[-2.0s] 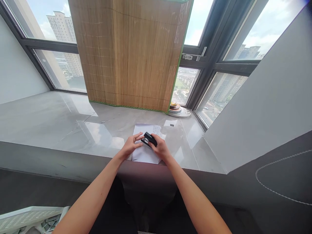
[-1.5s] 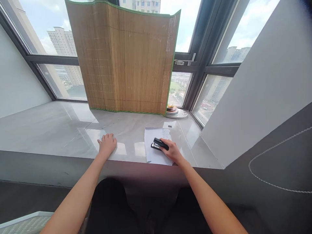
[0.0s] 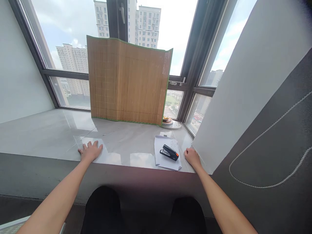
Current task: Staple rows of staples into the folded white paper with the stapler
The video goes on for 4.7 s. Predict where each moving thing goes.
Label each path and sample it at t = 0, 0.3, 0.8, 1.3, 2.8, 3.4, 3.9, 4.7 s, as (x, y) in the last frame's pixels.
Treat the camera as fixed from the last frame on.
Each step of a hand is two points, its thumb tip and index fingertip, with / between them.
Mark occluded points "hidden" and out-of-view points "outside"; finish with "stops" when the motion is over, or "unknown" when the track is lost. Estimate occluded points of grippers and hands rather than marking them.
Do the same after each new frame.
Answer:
black stapler with orange button: (170, 153) (170, 153) (170, 153) (137, 147) hidden (150, 149) stops
folded white paper: (167, 153) (167, 153) (169, 154) (137, 150) (147, 153) stops
left hand: (101, 145)/(97, 141) (101, 145)/(97, 142) (101, 145)/(97, 142) (100, 145)/(97, 143) (137, 151)/(138, 145) (141, 154)/(140, 147) stops
right hand: (186, 151)/(186, 154) (186, 151)/(186, 154) (166, 143)/(165, 138) (135, 137)/(137, 133) unknown

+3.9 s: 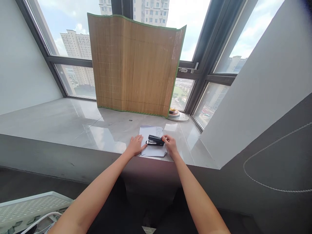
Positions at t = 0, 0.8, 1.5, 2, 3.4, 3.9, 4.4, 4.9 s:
left hand: (146, 144)/(145, 138) (146, 144)/(145, 138) (147, 144)/(144, 138) (134, 131)/(137, 130) (123, 136)/(130, 133) (123, 136)/(129, 134) (126, 135)/(131, 134) (132, 128)/(132, 128)
right hand: (163, 136)/(161, 139) (163, 137)/(161, 139) (163, 137)/(160, 139) (157, 140)/(157, 137) (127, 143)/(127, 144) (132, 140)/(131, 142) (174, 126)/(175, 123) (173, 132)/(172, 134)

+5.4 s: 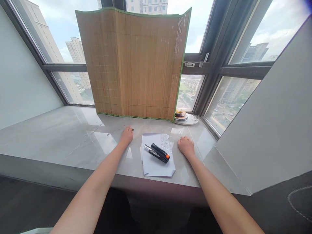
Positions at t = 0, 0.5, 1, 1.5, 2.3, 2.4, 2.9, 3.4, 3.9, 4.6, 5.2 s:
black stapler with orange button: (159, 153) (159, 153) (158, 152) (159, 152) (159, 153) (159, 153) (160, 152) (159, 152) (159, 153) (166, 152) (158, 159)
left hand: (132, 132)/(134, 132) (132, 142)/(135, 142) (142, 148)/(145, 147) (147, 152)/(149, 153) (148, 153)/(149, 154) (146, 151)/(148, 151) (145, 151)/(149, 148) (148, 153)/(150, 153) (148, 154)/(151, 154) (148, 156)/(151, 157) (150, 158)/(149, 153)
right hand: (181, 140)/(180, 143) (181, 141)/(179, 141) (159, 153)/(161, 150) (161, 156)/(160, 150) (161, 156)/(160, 150) (161, 156)/(160, 150) (162, 156)/(160, 150) (162, 156)/(159, 150) (162, 156)/(160, 151) (167, 152)/(167, 148) (161, 160)/(159, 153)

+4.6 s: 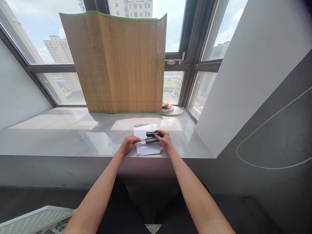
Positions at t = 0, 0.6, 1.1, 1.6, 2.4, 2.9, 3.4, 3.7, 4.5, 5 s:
black stapler with orange button: (154, 136) (147, 141) (175, 135) (165, 132) stops
left hand: (139, 140)/(141, 141) (141, 142)/(139, 138) (144, 145)/(145, 141) (146, 144)/(146, 141) (155, 144)/(160, 138) stops
right hand: (154, 135)/(154, 132) (148, 140)/(147, 136) (176, 135)/(175, 131) (166, 133)/(162, 128) (167, 132)/(162, 128) (166, 132)/(161, 128) (166, 131)/(160, 128) (167, 132)/(160, 129) (167, 133)/(160, 130) (168, 135)/(159, 132)

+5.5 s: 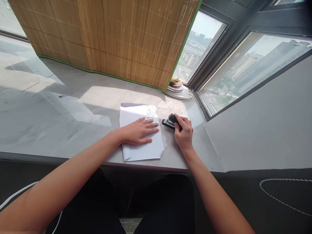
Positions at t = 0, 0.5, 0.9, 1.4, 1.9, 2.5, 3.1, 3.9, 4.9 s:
black stapler with orange button: (172, 122) (173, 122) (140, 119) (171, 128) (168, 128) (138, 117) (150, 117) (103, 114) (105, 113)
folded white paper: (141, 132) (143, 133) (143, 132) (171, 140) (167, 134) (139, 124) (151, 123) (104, 122) (103, 121)
left hand: (152, 140)/(161, 132) (134, 106)/(139, 105) (117, 103)/(122, 106) (121, 108)/(124, 111) (76, 112)/(75, 105) (76, 112)/(76, 105) (76, 112)/(76, 105) (72, 110)/(76, 106) (90, 121)/(96, 113)
right hand: (177, 124)/(174, 114) (171, 124)/(173, 119) (143, 126)/(143, 123) (169, 130)/(174, 127) (171, 117)/(170, 109) (140, 108)/(148, 102) (149, 108)/(151, 100) (115, 109)/(111, 110) (186, 127)/(184, 128)

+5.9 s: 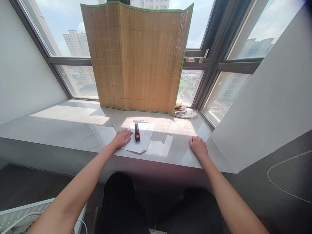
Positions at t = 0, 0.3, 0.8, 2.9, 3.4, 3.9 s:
black stapler with orange button: (137, 132) (151, 136) (163, 141) stops
folded white paper: (137, 137) (152, 141) (164, 144) stops
left hand: (132, 138)/(134, 133) (147, 143)/(146, 137) (158, 145)/(157, 139) stops
right hand: (192, 139)/(192, 142) (192, 139)/(192, 142) (179, 138)/(179, 142) unknown

